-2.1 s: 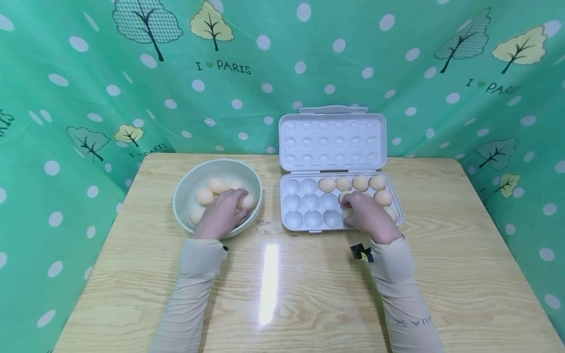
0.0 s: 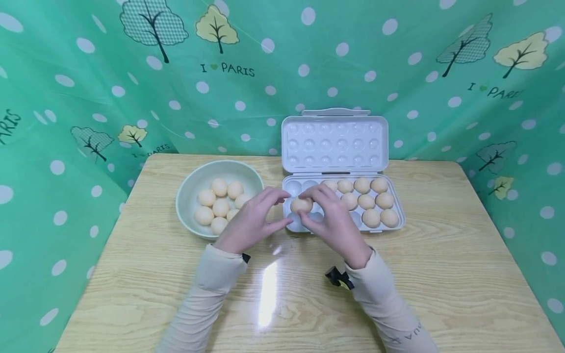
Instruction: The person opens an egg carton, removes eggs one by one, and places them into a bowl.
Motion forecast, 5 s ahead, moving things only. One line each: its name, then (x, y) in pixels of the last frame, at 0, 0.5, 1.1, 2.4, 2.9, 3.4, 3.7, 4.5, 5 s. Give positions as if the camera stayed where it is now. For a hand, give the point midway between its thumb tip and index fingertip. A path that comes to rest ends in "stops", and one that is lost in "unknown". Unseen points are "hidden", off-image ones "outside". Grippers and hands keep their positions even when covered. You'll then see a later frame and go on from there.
light brown egg: (301, 205) (294, 208) (291, 207) (251, 190) (243, 190) (240, 194) (238, 193) (236, 198) (236, 201)
left hand: (287, 210) (291, 212) (287, 209) (248, 192) (238, 191) (233, 194) (233, 192) (232, 196) (232, 198)
right hand: (298, 207) (290, 208) (291, 208) (322, 193) (329, 196) (333, 198) (337, 199) (342, 199) (341, 196)

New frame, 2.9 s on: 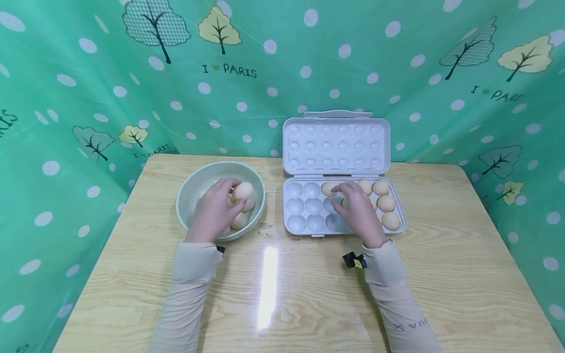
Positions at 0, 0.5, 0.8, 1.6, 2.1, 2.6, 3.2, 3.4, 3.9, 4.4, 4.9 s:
light brown egg: (244, 191) (240, 195) (238, 195) (237, 200) stops
light brown egg: (346, 203) hidden hidden (347, 200) (346, 198) (345, 195) (338, 195) (331, 195) (319, 201) (307, 205) (296, 209)
left hand: (239, 192) (234, 195) (234, 193) (232, 197) (233, 200) (234, 194) (250, 191) (255, 194) (264, 197) (275, 203) (287, 209)
right hand: (330, 198) (335, 200) (338, 201) (343, 201) (343, 198) (340, 195) (332, 193) (327, 194) (316, 201) (304, 204) (294, 208)

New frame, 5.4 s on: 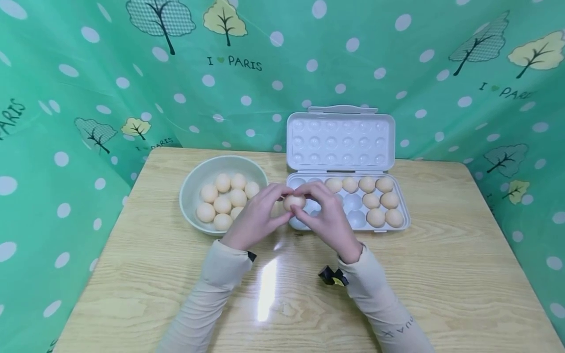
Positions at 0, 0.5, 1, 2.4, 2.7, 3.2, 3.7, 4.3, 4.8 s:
light brown egg: (294, 202) (293, 201) (277, 193) (254, 190) (254, 191) (256, 196) stops
left hand: (292, 205) (289, 203) (273, 194) (249, 191) (249, 193) (250, 198) (250, 199) (252, 199) (254, 196)
right hand: (289, 202) (292, 200) (305, 192) (328, 188) (328, 189) (332, 187) stops

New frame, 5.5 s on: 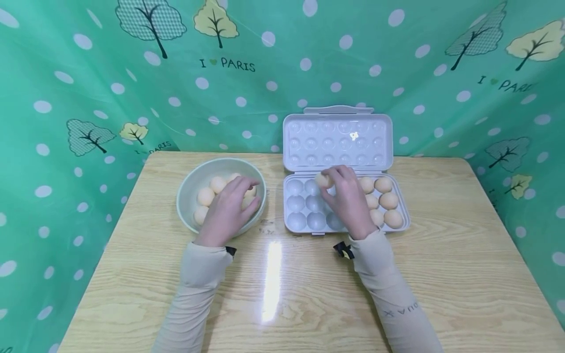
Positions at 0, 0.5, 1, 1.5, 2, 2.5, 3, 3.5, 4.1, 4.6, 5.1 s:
light brown egg: (323, 180) (317, 183) (306, 192) (296, 199) (291, 203) (288, 201) (266, 192) (251, 187) (246, 186) (245, 187) (242, 191)
left hand: (255, 191) (266, 194) (274, 198) (283, 204) (287, 207) (284, 205) (262, 194) (248, 190) (243, 189) (241, 190) (239, 191)
right hand: (321, 181) (313, 185) (303, 194) (293, 201) (286, 204) (288, 202) (303, 191) (314, 185) (326, 179) (337, 178) (340, 180)

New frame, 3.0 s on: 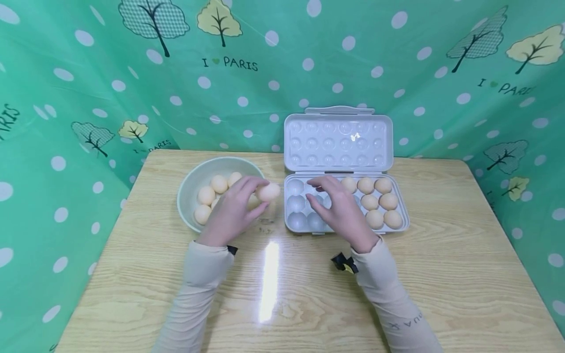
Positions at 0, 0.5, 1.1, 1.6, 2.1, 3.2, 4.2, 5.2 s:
light brown egg: (268, 192) (254, 187) (249, 186) (247, 187) (245, 191) stops
light brown egg: (349, 183) (349, 183) (349, 183) (349, 183) (349, 183) (346, 183) (345, 182) (321, 185)
left hand: (264, 194) (249, 189) (245, 188) (243, 189) (240, 191) (237, 189) (237, 188) (250, 186)
right hand: (305, 191) (316, 185) (328, 180) (338, 178) (341, 181) (342, 182) (341, 181) (318, 185)

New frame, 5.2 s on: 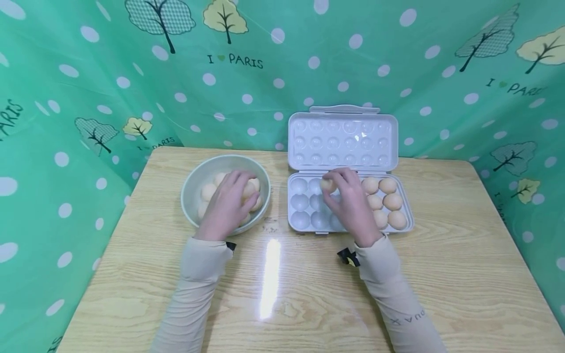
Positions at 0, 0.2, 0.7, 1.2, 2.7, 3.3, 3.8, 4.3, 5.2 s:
light brown egg: (328, 184) (324, 187) (311, 194) (300, 200) (285, 196) (260, 184) (250, 184) (239, 180) (230, 186)
left hand: (254, 185) (258, 186) (274, 191) (288, 197) (280, 197) (256, 187) (244, 185) (235, 182) (225, 185)
right hand: (322, 184) (318, 187) (305, 196) (294, 202) (295, 200) (315, 191) (338, 181) (350, 181) (372, 193)

